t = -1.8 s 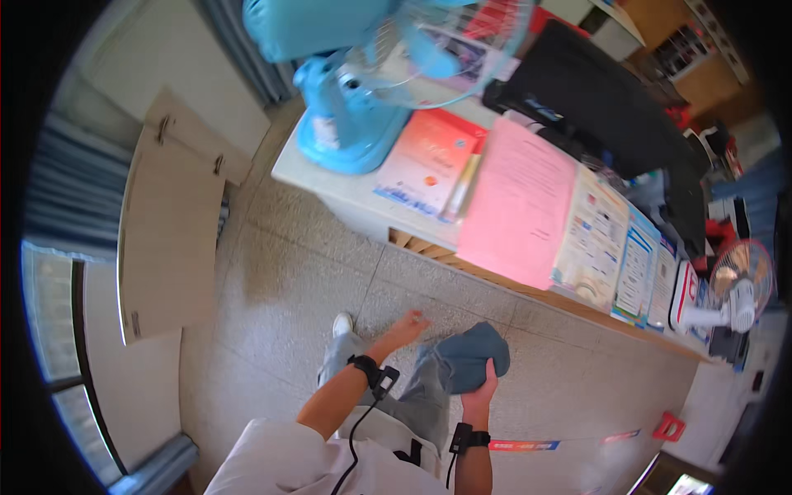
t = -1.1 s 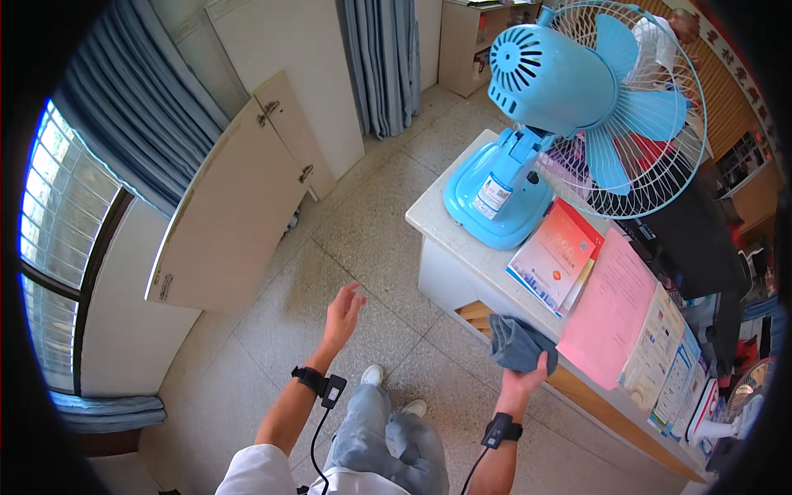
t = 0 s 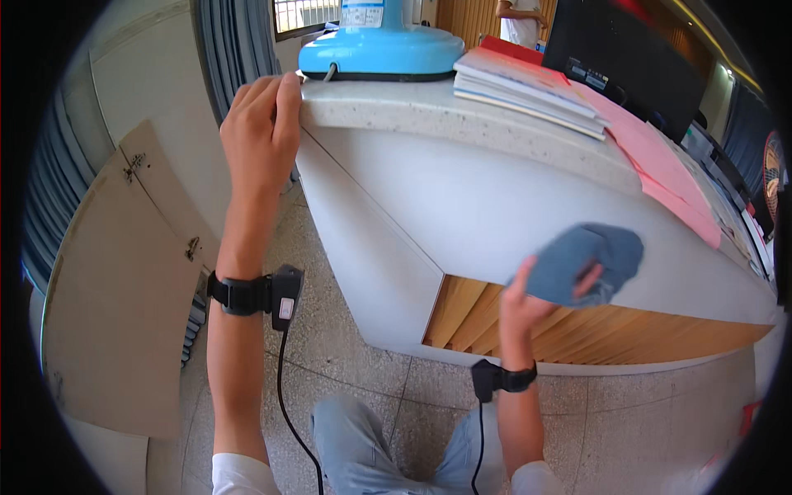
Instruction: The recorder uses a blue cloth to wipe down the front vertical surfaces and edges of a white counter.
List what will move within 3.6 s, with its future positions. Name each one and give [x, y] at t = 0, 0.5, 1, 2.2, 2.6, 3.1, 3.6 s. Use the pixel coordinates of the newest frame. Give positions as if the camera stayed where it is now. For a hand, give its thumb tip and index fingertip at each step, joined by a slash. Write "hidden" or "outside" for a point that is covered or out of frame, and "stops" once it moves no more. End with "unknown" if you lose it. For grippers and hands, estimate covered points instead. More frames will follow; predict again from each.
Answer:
blue cloth: [582, 264] [548, 271] [608, 254] [556, 223] [392, 318] [428, 161] [378, 322]
left hand: [294, 82]/[298, 83] [272, 91]/[287, 80] [295, 94]/[297, 84] [304, 96]/[309, 89] [289, 99]/[298, 90] [309, 98]/[303, 76] [334, 123]/[296, 78]
right hand: [540, 257]/[584, 252] [509, 305]/[527, 273] [551, 270]/[580, 243] [493, 256]/[515, 214] [397, 330]/[383, 319] [402, 221]/[373, 173] [382, 338]/[369, 328]

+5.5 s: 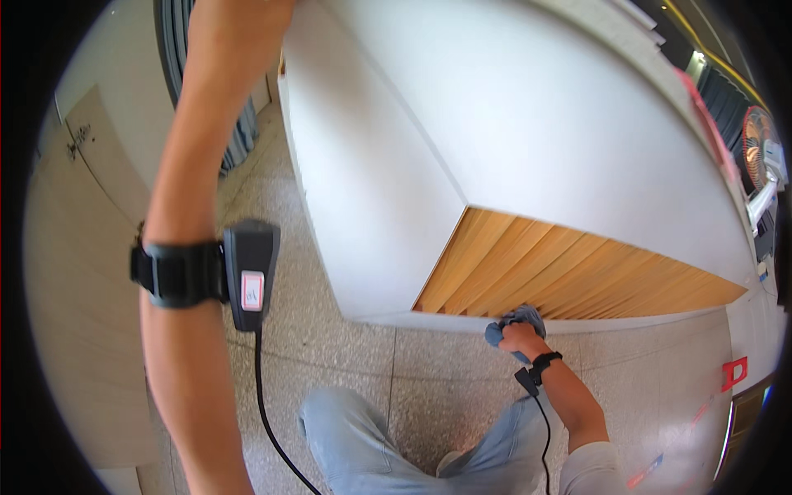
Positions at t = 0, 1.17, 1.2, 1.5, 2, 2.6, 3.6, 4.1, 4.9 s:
blue cloth: [516, 324] [680, 218] [668, 190] [502, 214] [467, 361] [503, 262] [481, 292] [666, 262] [660, 279]
left hand: outside outside outside [285, 4]/outside outside outside [690, 159]/[731, 131] [603, 65]/[635, 28] [621, 77]/[647, 48]
right hand: [504, 343]/[507, 339] [664, 237]/[660, 225] [645, 222]/[648, 206] [497, 253]/[501, 217] [506, 354]/[491, 344] [500, 262]/[496, 250] [497, 287]/[475, 290] [637, 269]/[654, 257] [670, 284]/[660, 271]

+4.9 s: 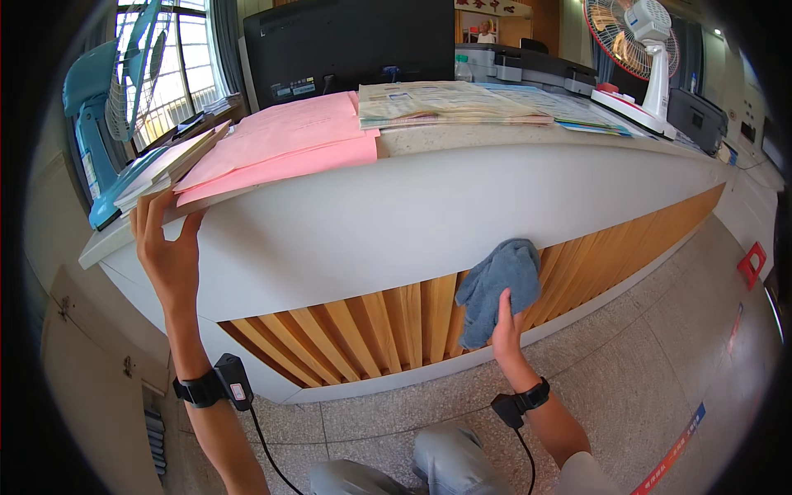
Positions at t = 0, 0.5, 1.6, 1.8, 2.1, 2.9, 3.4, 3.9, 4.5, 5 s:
blue cloth: [499, 287] [390, 225] [557, 207] [491, 219] [437, 219] [492, 274] [508, 270] [550, 238] [562, 230] [555, 246]
left hand: [188, 216]/[170, 192] [199, 214]/[181, 187] [192, 210]/[171, 192] [191, 208]/[170, 191] [195, 209]/[172, 191] [204, 218]/[184, 195] [195, 246]/[165, 230] [463, 185]/[482, 153] [479, 179]/[496, 139] [520, 159]/[536, 131]
right hand: [507, 288]/[506, 274] [342, 285]/[333, 243] [522, 209]/[543, 188] [458, 265]/[457, 229] [418, 279]/[394, 242] [460, 284]/[474, 262] [498, 296]/[498, 263] [526, 263]/[532, 243] [541, 251]/[554, 229] [534, 267]/[539, 254]

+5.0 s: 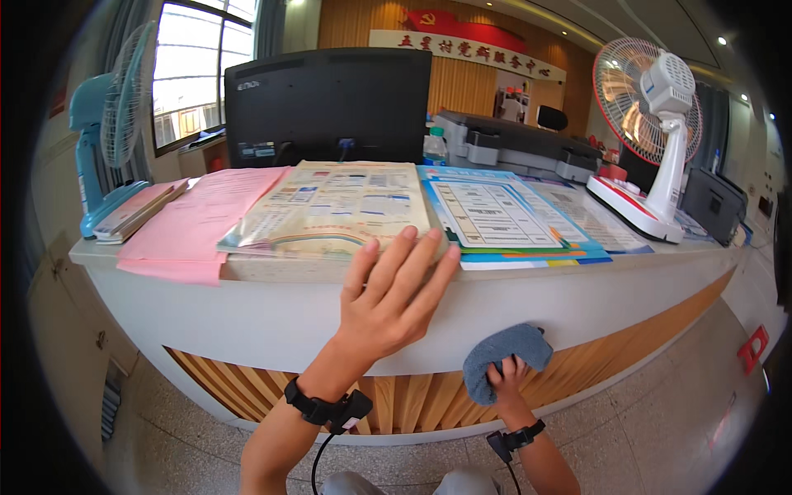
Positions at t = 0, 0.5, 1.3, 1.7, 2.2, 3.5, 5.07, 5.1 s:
blue cloth: [505, 358] [619, 312] [597, 317] [630, 312] [463, 378] [433, 426] [513, 324] [500, 335]
left hand: [426, 282]/[447, 251] [421, 265]/[445, 244] [423, 288]/[446, 239] [350, 350]/[349, 317] [364, 352]/[340, 320] [360, 356]/[341, 327] [355, 349]/[336, 321] [355, 350]/[335, 322]
right hand: [474, 376]/[482, 364] [609, 301]/[623, 295] [571, 325]/[594, 300] [645, 286]/[644, 287] [432, 404]/[428, 382] [439, 422]/[444, 406] [455, 347]/[481, 308] [444, 357]/[468, 322]

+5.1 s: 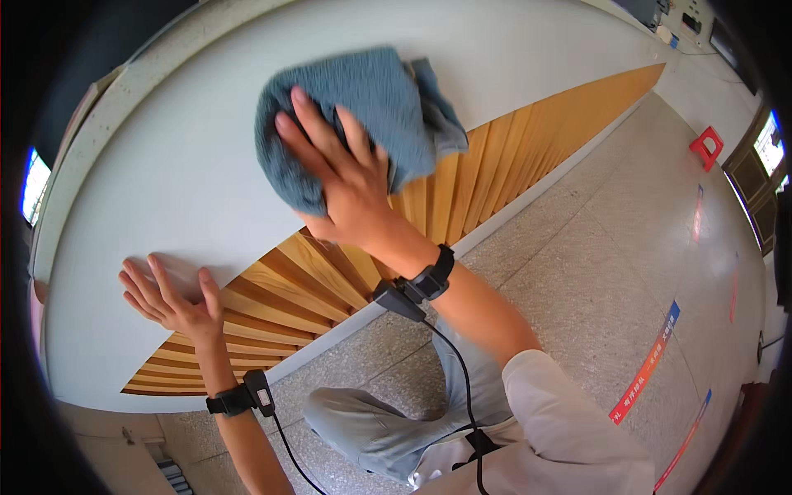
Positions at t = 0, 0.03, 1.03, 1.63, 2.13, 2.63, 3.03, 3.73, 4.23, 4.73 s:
blue cloth: [356, 124] [354, 148] [374, 294] [380, 129] [386, 278] [378, 323] [336, 274] [343, 318] [322, 356] [355, 393]
left hand: [202, 263]/[155, 249] [202, 264]/[155, 250] [203, 271]/[157, 256] [209, 266]/[166, 248] [219, 269]/[171, 250] [207, 266]/[160, 250] [207, 265]/[163, 248] [328, 353]/[300, 319] [319, 382]/[316, 352] [307, 405]/[322, 375]
right hand: [300, 192]/[292, 124] [302, 211]/[293, 152] [407, 257]/[379, 254] [340, 184]/[346, 119] [351, 302]/[363, 274] [380, 301]/[381, 298] [347, 237]/[339, 240] [338, 341]/[332, 306] [340, 418]/[309, 374] [368, 371]/[357, 332]

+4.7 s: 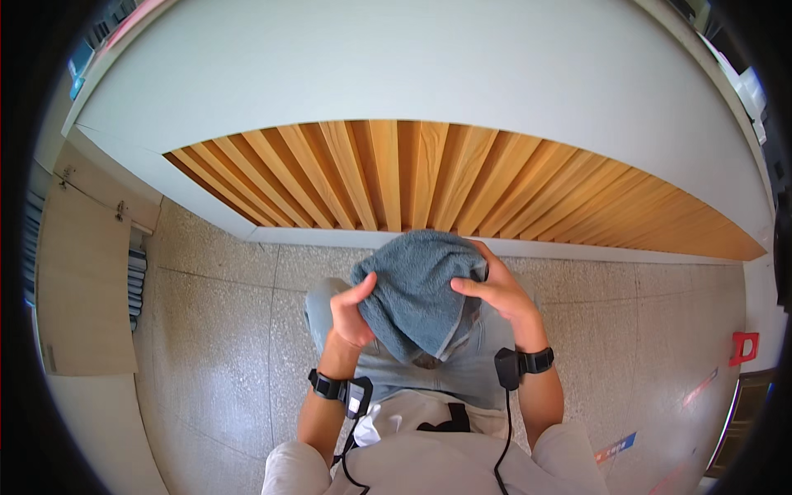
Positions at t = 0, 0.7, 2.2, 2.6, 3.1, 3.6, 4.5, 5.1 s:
blue cloth: [418, 295] [403, 278] [396, 269] [400, 273] [406, 278] [424, 309] [319, 212] [228, 156]
left hand: [368, 275]/[396, 259] [352, 257]/[382, 247] [344, 259]/[372, 241] [355, 269]/[380, 252] [376, 291]/[390, 270] [397, 275]/[408, 263] [304, 230]/[294, 215] [265, 172]/[227, 154]
right hand: [452, 282]/[455, 244] [452, 299]/[463, 285] [440, 323]/[446, 304] [426, 330]/[428, 310] [419, 324]/[430, 305] [443, 324]/[436, 294] [569, 40]/outside [482, 34]/[435, 9]

